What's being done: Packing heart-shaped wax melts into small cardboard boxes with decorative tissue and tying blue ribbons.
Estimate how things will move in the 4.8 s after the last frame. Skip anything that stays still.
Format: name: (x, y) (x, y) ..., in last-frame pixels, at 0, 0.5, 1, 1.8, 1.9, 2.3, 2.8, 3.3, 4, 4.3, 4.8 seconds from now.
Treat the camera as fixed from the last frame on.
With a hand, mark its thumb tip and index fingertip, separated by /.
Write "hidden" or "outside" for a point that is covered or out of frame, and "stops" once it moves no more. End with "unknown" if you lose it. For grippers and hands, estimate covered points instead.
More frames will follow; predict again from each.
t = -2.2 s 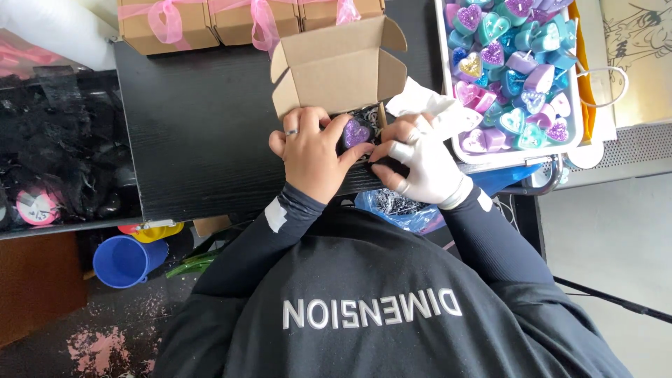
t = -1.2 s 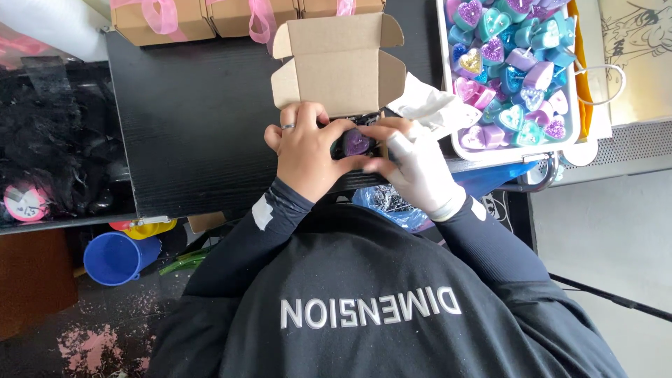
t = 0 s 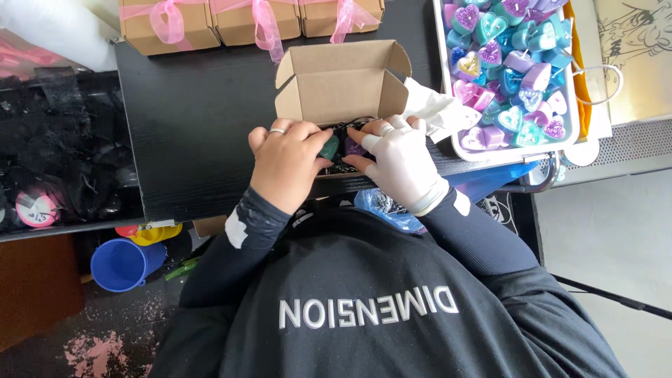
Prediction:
small brown cardboard box: (341, 119) (341, 118) (344, 118) (346, 123) (345, 121) (345, 120) (349, 152) (351, 154) (359, 177) stops
purple heart wax melt: (354, 147) (353, 148) (359, 142) (362, 147) (361, 146) (361, 142) (364, 155) (367, 156) hidden hidden hidden
left hand: (326, 164)/(330, 133) (336, 164)/(333, 141) (328, 163)/(280, 121) (341, 185)/(288, 109) (341, 186)/(288, 109) (342, 183)/(287, 109) (339, 192)/(303, 128) (338, 196)/(304, 135) (333, 211)/(329, 160) (346, 207)/(310, 155) (338, 207)/(297, 161)
right hand: (349, 162)/(354, 131) (354, 163)/(350, 133) (385, 156)/(411, 126) (382, 162)/(399, 90) (379, 160)/(393, 101) (380, 156)/(394, 95) (375, 196)/(383, 120) (376, 190)/(390, 118) (375, 214)/(396, 158) (398, 204)/(400, 143) (413, 175)/(392, 135)

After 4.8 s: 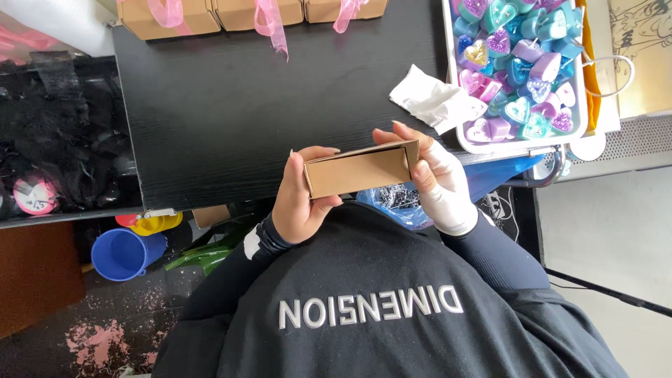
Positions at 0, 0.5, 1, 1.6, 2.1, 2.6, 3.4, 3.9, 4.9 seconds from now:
small brown cardboard box: (359, 171) (351, 181) (364, 184) (361, 140) (366, 142) (370, 139) (370, 134) (366, 134) (364, 134)
light blue ribbon: hidden hidden hidden hidden hidden hidden hidden (454, 205) (377, 215)
left hand: (340, 199)/(297, 151) (327, 204)/(309, 177) (353, 225)/(333, 212) (352, 177)/(335, 114) (354, 173)/(336, 116) (359, 172)/(341, 113) (359, 167)/(341, 109) (358, 168)/(332, 106) (370, 224)/(372, 187)
right hand: (417, 166)/(396, 126) (380, 221)/(393, 184) (405, 200)/(385, 138) (441, 198)/(443, 202) (429, 176)/(428, 170) (443, 187)/(444, 186) (460, 191)/(465, 184) (461, 194)/(460, 184) (389, 225)/(371, 202)

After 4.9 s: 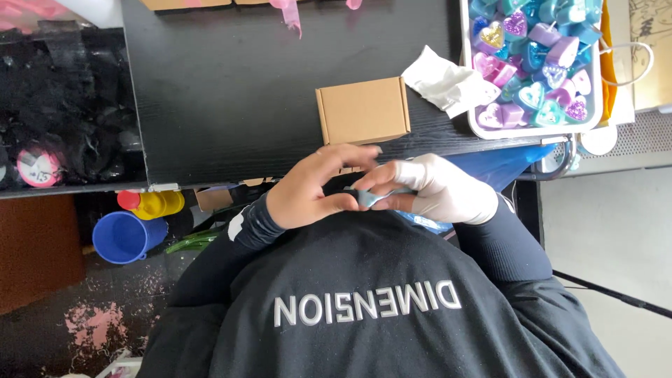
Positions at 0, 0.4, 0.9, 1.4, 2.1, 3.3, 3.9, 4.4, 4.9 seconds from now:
small brown cardboard box: (362, 110) (362, 110) (362, 110) (362, 110) (362, 110) (331, 175) (353, 151) (358, 141) (353, 139)
light blue ribbon: (370, 197) (347, 175) (359, 191) (358, 187) (315, 200) (298, 220) (324, 187) (315, 170) (361, 120)
left hand: (361, 206)/(366, 169) (345, 208)/(329, 198) (353, 207)/(363, 196) (352, 177)/(361, 166) (271, 203)/(287, 196) (303, 190)/(325, 176) (333, 166)/(334, 169) (305, 162)/(315, 159) (357, 125)/(364, 78)
right hand: (382, 209)/(364, 183) (378, 174)/(371, 159) (372, 186)/(373, 185) (377, 190)/(377, 192) (378, 160)/(373, 96) (359, 170)/(329, 147) (370, 127)/(353, 135) (368, 122)/(368, 126) (358, 152)/(376, 94)

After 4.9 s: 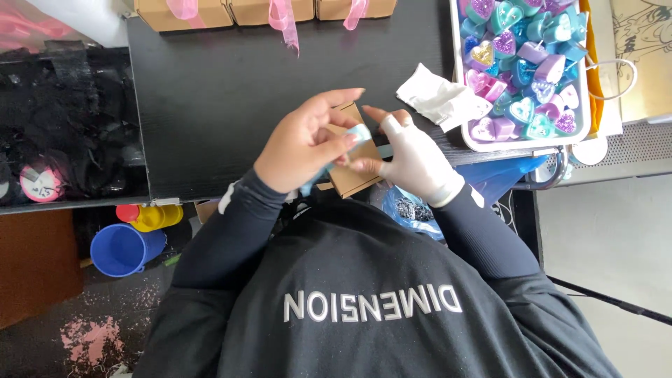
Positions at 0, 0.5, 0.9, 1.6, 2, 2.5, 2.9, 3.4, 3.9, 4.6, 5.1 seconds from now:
small brown cardboard box: (350, 152) (359, 154) (356, 153) (345, 156) (343, 155) (348, 155) (350, 153) (350, 153) (348, 149) (361, 163) (361, 149)
light blue ribbon: (357, 135) (379, 149) (359, 157) (363, 146) (378, 144) (401, 138) (403, 150) (379, 158) (382, 141) (352, 166) (360, 156)
left hand: (353, 140)/(359, 96) (380, 150)/(368, 93) (362, 201)/(324, 122) (343, 206)/(323, 124) (340, 210)/(353, 148) (369, 204)/(385, 147) (369, 200)/(387, 148) (367, 200)/(381, 141) (368, 166)/(377, 134) (354, 156)/(352, 116) (341, 151)/(347, 125)
right hand: (354, 165)/(371, 110) (374, 142)/(363, 135) (372, 136)/(359, 131) (394, 116)/(379, 116) (432, 111)/(403, 105) (435, 113)/(411, 103) (429, 174)/(440, 167) (385, 158)/(381, 165) (337, 211)/(345, 202) (370, 135)/(361, 112) (377, 141)/(390, 130)

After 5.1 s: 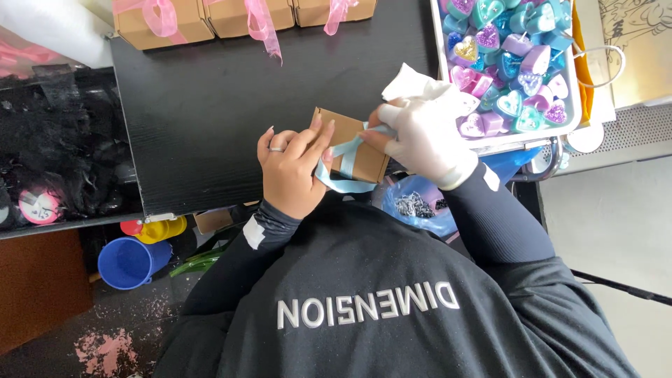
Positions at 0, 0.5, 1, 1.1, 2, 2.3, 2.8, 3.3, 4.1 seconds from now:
small brown cardboard box: (349, 147) (353, 155) (354, 160) (355, 162) (371, 158) (371, 160) (357, 168) (356, 170) (389, 166)
light blue ribbon: (346, 154) (355, 162) (356, 167) (359, 170) (363, 169) (367, 171) (364, 178) (364, 180) (397, 171)
left hand: (328, 150)/(331, 123) (334, 149)/(333, 124) (332, 152)/(333, 131) (325, 152)/(327, 134) (260, 182)/(270, 182) (267, 187)/(297, 165) (327, 192)/(312, 191) (321, 196)/(314, 198) (303, 193)/(321, 192)
right hand: (362, 138)/(375, 125) (382, 176)/(385, 189) (385, 179)/(386, 195) (388, 181)/(392, 196) (411, 172)/(422, 187) (412, 171)/(422, 183) (398, 178)/(410, 190) (398, 177)/(415, 190) (450, 164)/(458, 174)

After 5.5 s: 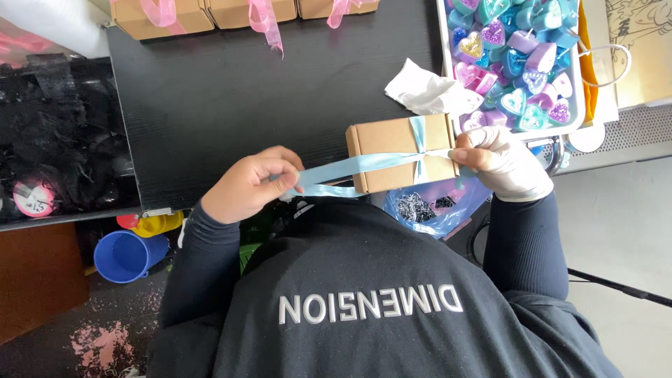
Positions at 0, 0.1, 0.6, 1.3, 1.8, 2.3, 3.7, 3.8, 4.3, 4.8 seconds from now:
small brown cardboard box: (403, 153) (404, 153) (369, 161) (330, 186) (326, 184) (346, 147) stops
light blue ribbon: (399, 160) (404, 160) (380, 165) (345, 192) (340, 188) (353, 153) (361, 158) (347, 152) (345, 150) (350, 147)
left hand: (298, 178)/(302, 187) (307, 182)/(311, 187) (323, 176)/(340, 171) (273, 185)/(314, 175) (275, 176)/(312, 171) (327, 153)/(306, 136) (351, 152)/(348, 143) (317, 127)/(314, 119) (332, 147)/(318, 143) (347, 156)/(342, 150)
right hand: (459, 156)/(464, 164) (461, 155)/(468, 165) (422, 166)/(427, 175) (391, 184)/(382, 185) (385, 189)/(385, 196) (387, 156)/(410, 170) (373, 133)/(367, 146) (371, 134)/(361, 155) (370, 140)/(360, 163) (370, 154)/(353, 166)

